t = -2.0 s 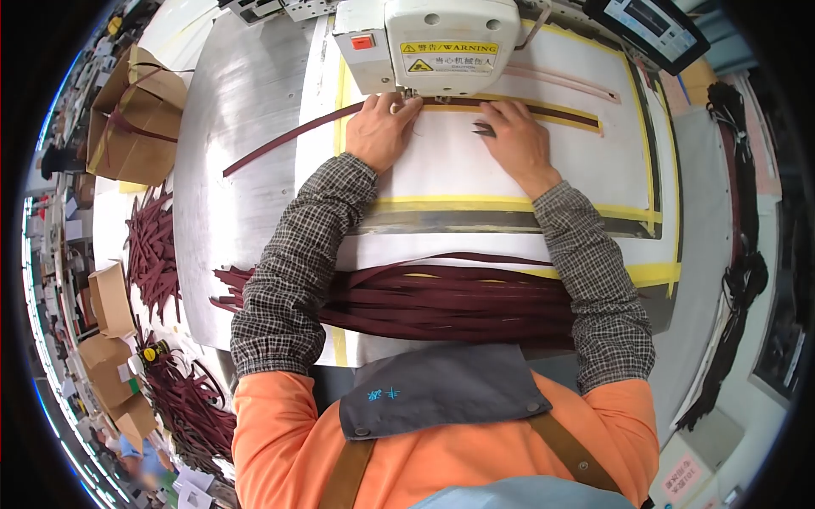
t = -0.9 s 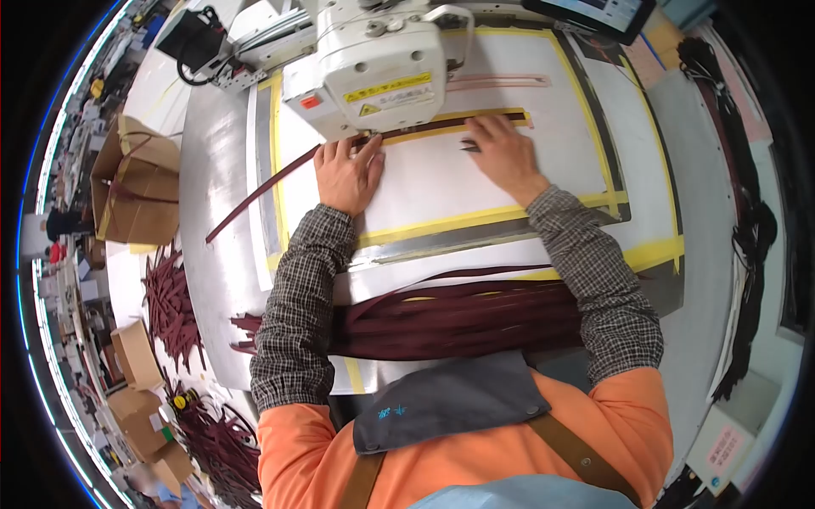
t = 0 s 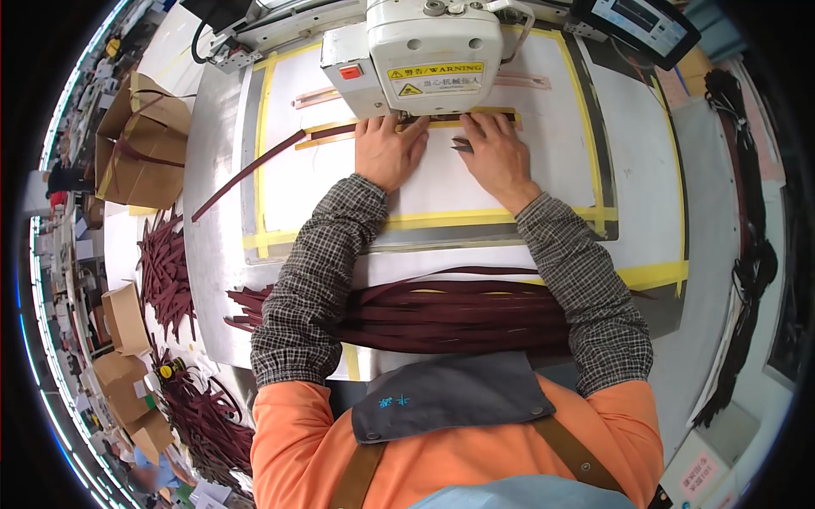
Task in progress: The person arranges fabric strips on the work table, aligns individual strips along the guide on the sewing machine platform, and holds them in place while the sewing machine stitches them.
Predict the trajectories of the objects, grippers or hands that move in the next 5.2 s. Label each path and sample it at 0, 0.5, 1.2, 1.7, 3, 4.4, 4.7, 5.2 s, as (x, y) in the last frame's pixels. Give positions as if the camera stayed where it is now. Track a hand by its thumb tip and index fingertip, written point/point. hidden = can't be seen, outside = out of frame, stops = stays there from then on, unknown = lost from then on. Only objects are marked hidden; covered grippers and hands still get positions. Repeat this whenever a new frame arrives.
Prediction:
folded maroon fabric strip: (244, 172) (244, 172) (244, 172) (244, 172) (168, 248) hidden hidden hidden
folded maroon fabric strip: (413, 121) (388, 122) (353, 128) (347, 129) (338, 181) (407, 216) (389, 197) (327, 153)
small dark thread snips: (462, 145) (488, 142) (458, 145) (524, 165) hidden hidden (518, 246) (470, 270)
left hand: (423, 137)/(426, 117) (399, 140)/(405, 120) (415, 137)/(421, 116) (341, 134)/(348, 110) (182, 264)/(175, 235) (378, 251)/(359, 228) (356, 243)/(352, 228) (256, 196)/(256, 187)
right hand: (462, 149)/(465, 119) (487, 144)/(488, 117) (456, 147)/(453, 120) (516, 164)/(513, 142) (426, 189)/(398, 172) (482, 245)/(484, 241) (497, 248)/(506, 239) (461, 275)/(461, 263)

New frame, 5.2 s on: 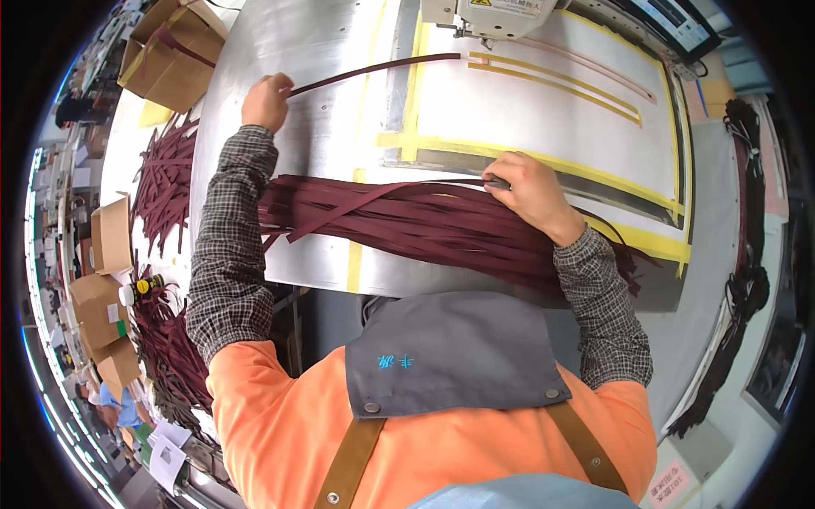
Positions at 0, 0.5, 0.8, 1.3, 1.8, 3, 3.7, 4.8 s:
long maroon fabric strip: (446, 181) (476, 157) (534, 159) (568, 147) (585, 134) (617, 141) (604, 137) (603, 104)
small dark thread snips: (498, 183) (556, 162) (657, 182) (694, 201) (695, 165) (520, 147) (522, 151) (515, 57)
left hand: (289, 90)/(291, 82) (422, 154)/(424, 168) (414, 172)/(426, 167) (442, 138)/(452, 123) (467, 125)/(456, 143) (483, 138)/(483, 133) (484, 138)/(485, 137) (476, 69)/(483, 59)
right hand: (488, 187)/(490, 175) (542, 163)/(541, 149) (649, 167)/(649, 153) (691, 190)/(695, 174) (689, 157)/(693, 152) (502, 140)/(505, 135) (502, 145)/(504, 138) (500, 58)/(507, 66)

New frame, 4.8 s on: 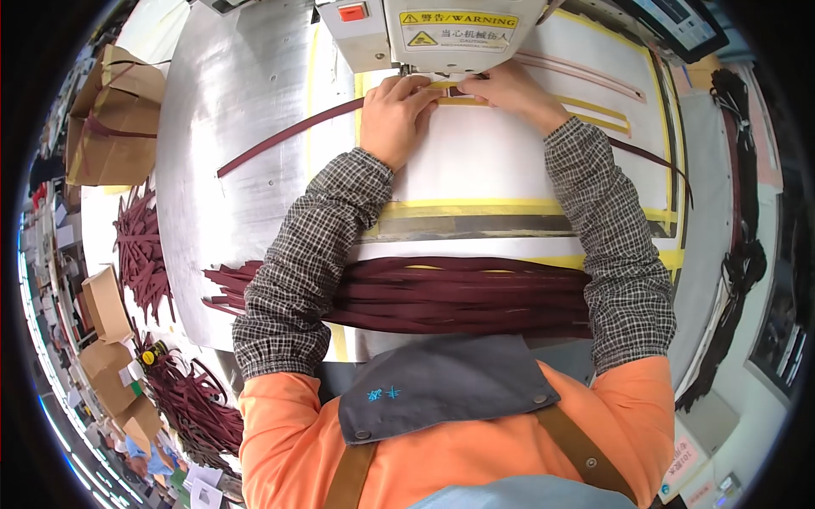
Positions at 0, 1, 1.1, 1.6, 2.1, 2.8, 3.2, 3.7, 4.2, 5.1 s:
long maroon fabric strip: (588, 130) (589, 132) (591, 133) (589, 132) (595, 130) (642, 140) (531, 246) (527, 256) (517, 262) (525, 255)
small dark thread snips: (479, 78) (487, 81) (484, 84) (478, 85) (482, 89) (521, 91) (543, 93) (505, 87) (501, 87) (518, 93)
right hand: (461, 82)/(471, 89) (464, 88)/(475, 93) (465, 89)/(478, 92) (465, 91)/(475, 83) (470, 98)/(474, 84) (767, 224)/(769, 215) (522, 89)/(523, 93) (485, 89)/(501, 99) (481, 87)/(495, 94) (494, 91)/(507, 100)

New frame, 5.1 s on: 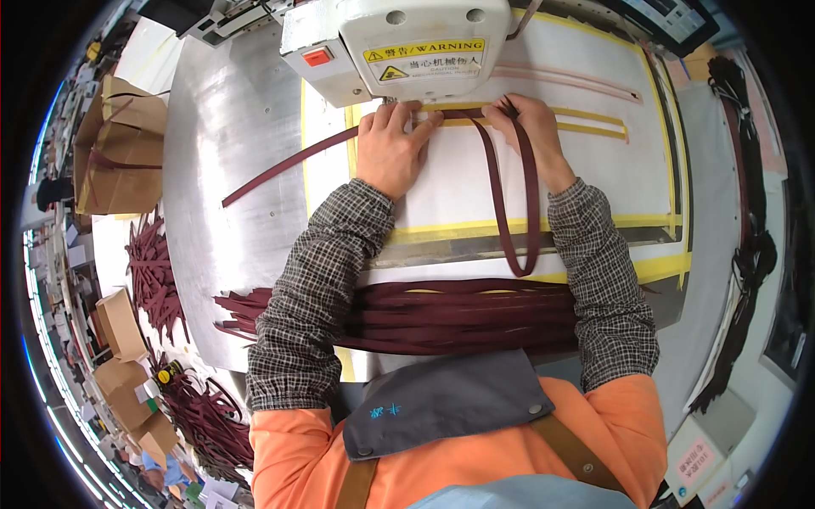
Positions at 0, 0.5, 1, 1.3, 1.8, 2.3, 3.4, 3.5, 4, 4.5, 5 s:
long maroon fabric strip: (523, 274) (503, 273) (545, 118) (537, 114) (538, 113) (531, 115) (534, 116) (532, 115) (534, 117) (530, 108) (530, 107)
small dark thread snips: (508, 108) (494, 102) (592, 118) (634, 130) (619, 150) (606, 151) (616, 151) (616, 149) (460, 142) (451, 138) (450, 134)
right hand: (483, 109)/(498, 116) (478, 107)/(497, 110) (573, 116)/(587, 128) (615, 128)/(626, 132) (615, 145)/(619, 128) (602, 145)/(603, 127) (612, 141)/(617, 127) (613, 140)/(618, 131) (463, 136)/(469, 115) (445, 136)/(450, 109) (443, 134)/(448, 106)

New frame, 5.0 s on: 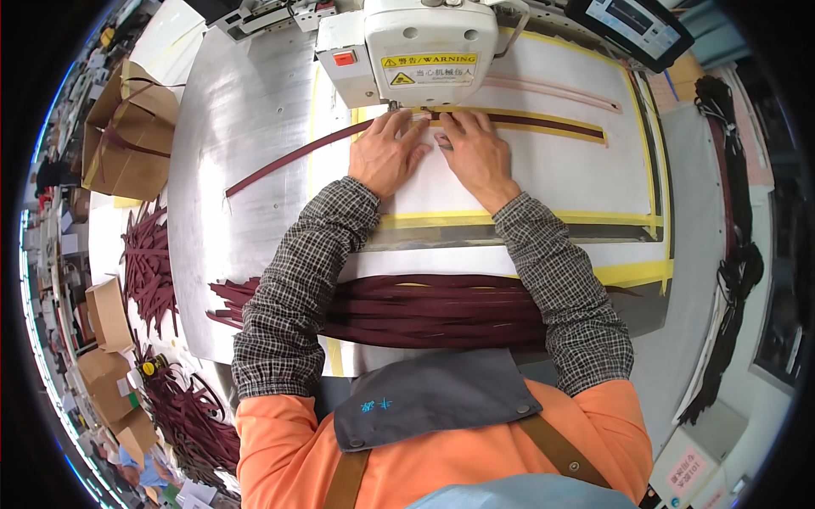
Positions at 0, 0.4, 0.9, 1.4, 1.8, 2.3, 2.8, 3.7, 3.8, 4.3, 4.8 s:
long maroon fabric strip: (517, 120) (508, 117) (489, 117) (463, 117) (445, 116) (422, 115) (396, 116) (351, 122) (349, 122) (340, 123) (354, 122)
small dark thread snips: (444, 143) (440, 144) (457, 145) (443, 146) (461, 146) (442, 149) (469, 145) (447, 152) (441, 151) (427, 152) (444, 141)
left hand: (426, 148)/(425, 118) (423, 140)/(420, 114) (397, 143)/(401, 119) (406, 133)/(408, 114) (400, 133)/(399, 112) (413, 133)/(415, 114) (394, 134)/(398, 115) (416, 136)/(422, 114) (418, 135)/(422, 113) (406, 136)/(412, 113) (391, 142)/(395, 121)
right hand: (438, 142)/(444, 117) (434, 144)/(440, 118) (450, 140)/(460, 117) (435, 141)/(447, 117) (453, 140)/(466, 118) (434, 141)/(446, 116) (460, 139)/(474, 118) (440, 147)/(446, 124) (435, 146)/(438, 124) (423, 148)/(427, 124) (442, 140)/(449, 121)

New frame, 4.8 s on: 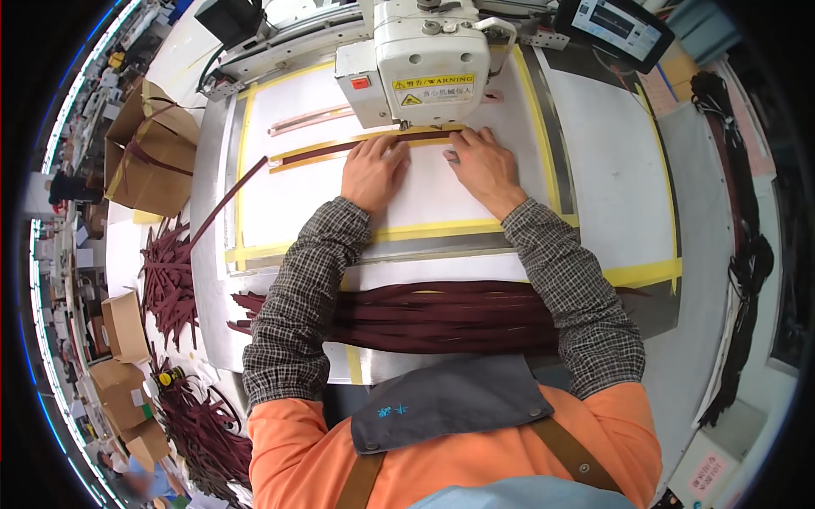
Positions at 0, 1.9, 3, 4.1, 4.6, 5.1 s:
long maroon fabric strip: (369, 143) (427, 210) (387, 137) (422, 135) (524, 123) (523, 124)
small dark thread snips: (452, 158) hidden (502, 149) (537, 125) (478, 147) (460, 152)
left hand: (403, 160)/(406, 141) (113, 194)/(66, 166) (457, 153)/(456, 136) (441, 149)/(439, 141) (438, 156)/(443, 144) (439, 156)/(443, 142)
right hand: (450, 157)/(456, 139) (578, 262)/(582, 248) (504, 155)/(506, 138) (526, 127)/(535, 126) (481, 149)/(475, 130) (468, 148)/(453, 135)

